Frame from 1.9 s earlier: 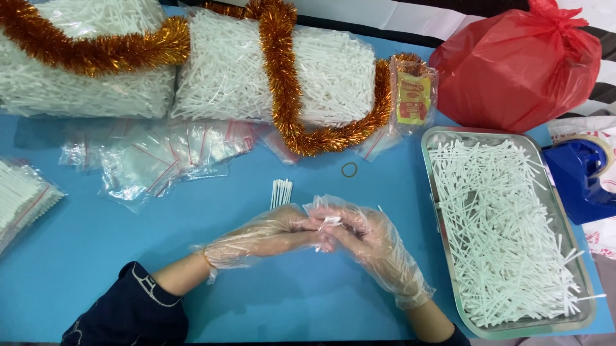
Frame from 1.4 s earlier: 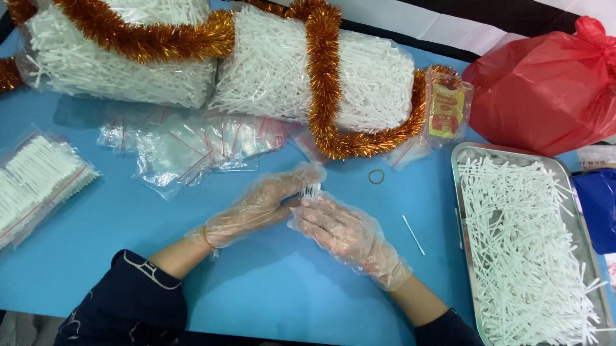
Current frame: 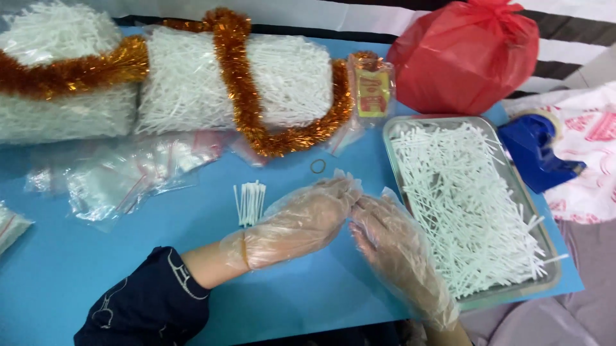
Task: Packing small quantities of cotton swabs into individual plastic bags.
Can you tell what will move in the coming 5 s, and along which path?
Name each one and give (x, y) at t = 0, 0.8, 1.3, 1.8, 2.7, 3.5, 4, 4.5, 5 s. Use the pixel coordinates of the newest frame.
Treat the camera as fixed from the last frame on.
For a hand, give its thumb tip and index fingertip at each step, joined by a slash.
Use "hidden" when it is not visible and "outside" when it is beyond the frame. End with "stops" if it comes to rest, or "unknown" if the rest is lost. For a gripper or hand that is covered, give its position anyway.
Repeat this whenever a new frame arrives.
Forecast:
loose handful of cotton swabs: hidden hidden (449, 197) (448, 195) (445, 183) (357, 190) (350, 182) (329, 171) (328, 172)
left hand: (323, 201)/(352, 193) (441, 229)/(436, 192) (429, 184)/(422, 184) (431, 184)/(424, 186) (421, 169)/(421, 174) (348, 194)/(356, 180) (341, 188)/(358, 156) (287, 188)/(285, 188) (307, 193)/(306, 204)
right hand: (354, 226)/(346, 204) (432, 216)/(447, 197) (452, 194)/(457, 196) (432, 208)/(446, 179) (442, 192)/(448, 178) (365, 207)/(367, 184) (356, 205)/(363, 177) (322, 195)/(338, 168) (335, 186)/(337, 180)

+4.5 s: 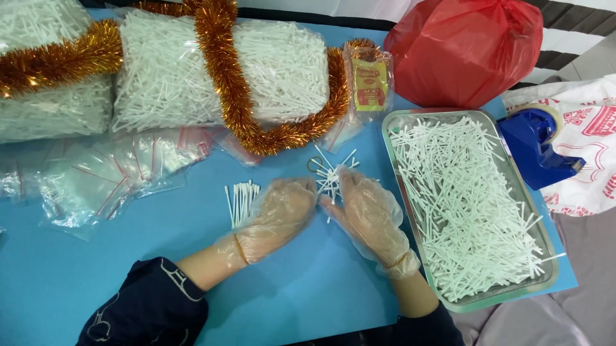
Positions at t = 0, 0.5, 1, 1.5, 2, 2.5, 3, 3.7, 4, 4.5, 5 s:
small bunch of cotton swabs: hidden (349, 193) (365, 189) (310, 205) (298, 211) (289, 221) (295, 229) (292, 219) (290, 217) (289, 214) (290, 211)
left hand: (285, 189)/(283, 189) (305, 194)/(304, 206) (317, 195)/(314, 153) (283, 199)/(287, 233) (272, 221)/(284, 233) (292, 226)/(306, 232) (305, 234)/(296, 254) (303, 221)/(305, 239) (297, 218)/(304, 232) (296, 220)/(303, 230) (292, 218)/(302, 225)
right hand: (322, 199)/(340, 171) (336, 190)/(339, 182) (342, 182)/(341, 178) (302, 205)/(294, 204) (295, 212)/(294, 198) (293, 227)/(288, 201) (295, 218)/(286, 203) (296, 217)/(293, 175) (306, 205)/(293, 188) (296, 202)/(296, 196) (310, 197)/(313, 195)

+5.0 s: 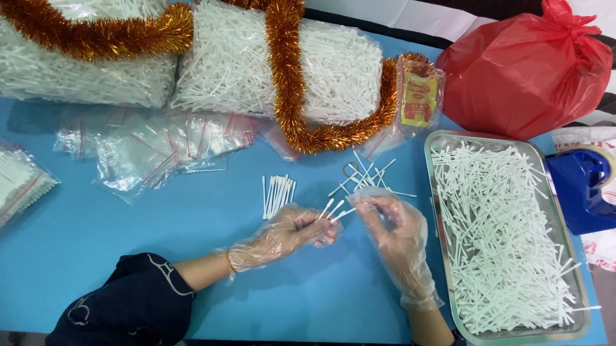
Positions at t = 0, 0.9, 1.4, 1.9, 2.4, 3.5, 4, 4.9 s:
small bunch of cotton swabs: (331, 214) (331, 231) (323, 206) (317, 200) (316, 203) (322, 231) (325, 232) (318, 221)
left hand: (331, 222)/(338, 230) (337, 235)/(338, 250) (315, 209)/(319, 216) (318, 205)/(329, 212) (318, 205)/(329, 210) (329, 236)/(335, 235) (330, 237)/(331, 251) (323, 222)/(334, 223)
right hand: (356, 204)/(358, 203) (330, 226)/(330, 214) (311, 246)/(311, 237) (355, 206)/(363, 205) (358, 208)/(365, 217) (329, 236)/(323, 211) (334, 230)/(334, 212) (331, 236)/(332, 222)

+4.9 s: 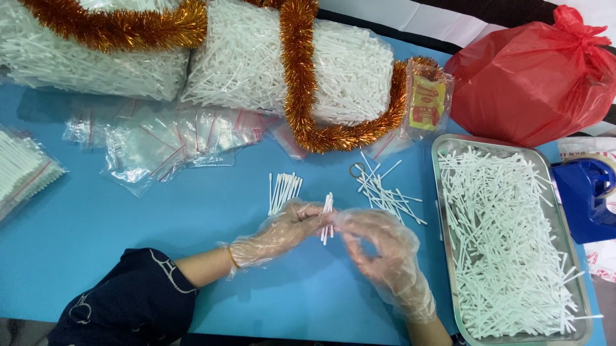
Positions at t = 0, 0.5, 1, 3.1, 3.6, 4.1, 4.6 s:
small bunch of cotton swabs: (327, 218) (315, 234) (273, 222) hidden hidden hidden hidden
small clear zip bag: hidden hidden hidden (159, 146) (205, 160) (214, 137) (252, 187)
left hand: (332, 219)/(341, 221) (327, 236)/(331, 238) (283, 235)/(307, 199) (144, 134)/(159, 134) (192, 154)/(186, 133) (175, 139)/(160, 118) (246, 234)/(242, 158)
right hand: (340, 233)/(342, 219) (335, 243)/(318, 221) (286, 238)/(276, 234) (167, 146)/(180, 148) (222, 147)/(227, 153) (241, 131)/(247, 140) (229, 188)/(241, 176)

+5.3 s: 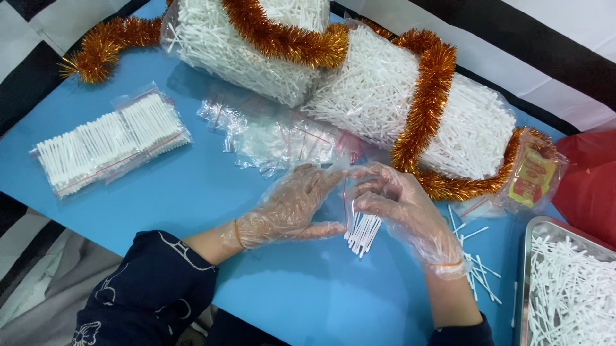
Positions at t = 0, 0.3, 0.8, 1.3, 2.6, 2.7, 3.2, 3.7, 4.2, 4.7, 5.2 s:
small clear zip bag: (361, 202) (360, 202) (363, 195) (355, 193) (354, 191) (353, 191) (351, 191) (320, 189) (336, 195) (349, 205) (337, 209)
left hand: (343, 228)/(349, 164) (343, 228)/(348, 163) (347, 224)/(345, 158) (350, 216)/(345, 184) (346, 222)/(343, 199) (349, 220)/(346, 200) (349, 223)/(341, 198) (333, 194)/(323, 189) (330, 201)/(323, 200) (344, 234)/(357, 171) (333, 227)/(341, 187)
right hand: (347, 205)/(341, 183) (346, 206)/(340, 185) (348, 199)/(347, 175) (335, 199)/(343, 178) (334, 209)/(340, 185) (334, 211)/(340, 184) (333, 209)/(336, 185) (354, 186)/(362, 175) (332, 199)/(341, 201) (337, 201)/(342, 198) (344, 221)/(342, 205)

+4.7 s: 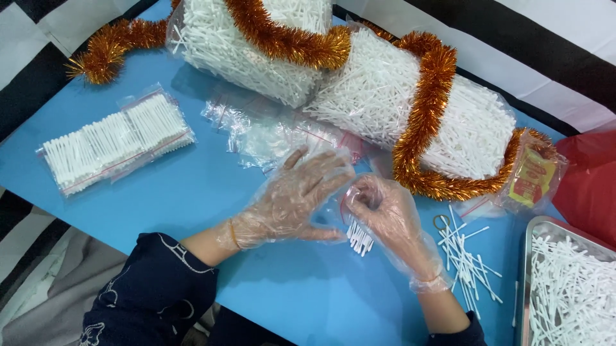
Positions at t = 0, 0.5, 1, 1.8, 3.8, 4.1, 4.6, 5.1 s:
aligned bundle of cotton swabs: (361, 235) (361, 235) (361, 235) hidden (395, 258) (402, 264) (402, 246) (402, 221)
small clear zip bag: (349, 205) (337, 209) (326, 212) stops
left hand: (345, 234)/(358, 171) (333, 227)/(342, 187) (336, 239)/(331, 203) (362, 254)/(368, 236) (357, 248)/(376, 255) (360, 240)/(379, 248) (371, 253)/(381, 244) (391, 256)/(395, 213)
right hand: (338, 201)/(343, 198) (345, 221)/(342, 205) (384, 222)/(361, 198) (380, 238)/(373, 231) (404, 266)/(389, 252) (367, 257)/(354, 236) (352, 235)/(349, 227) (387, 248)/(375, 220)

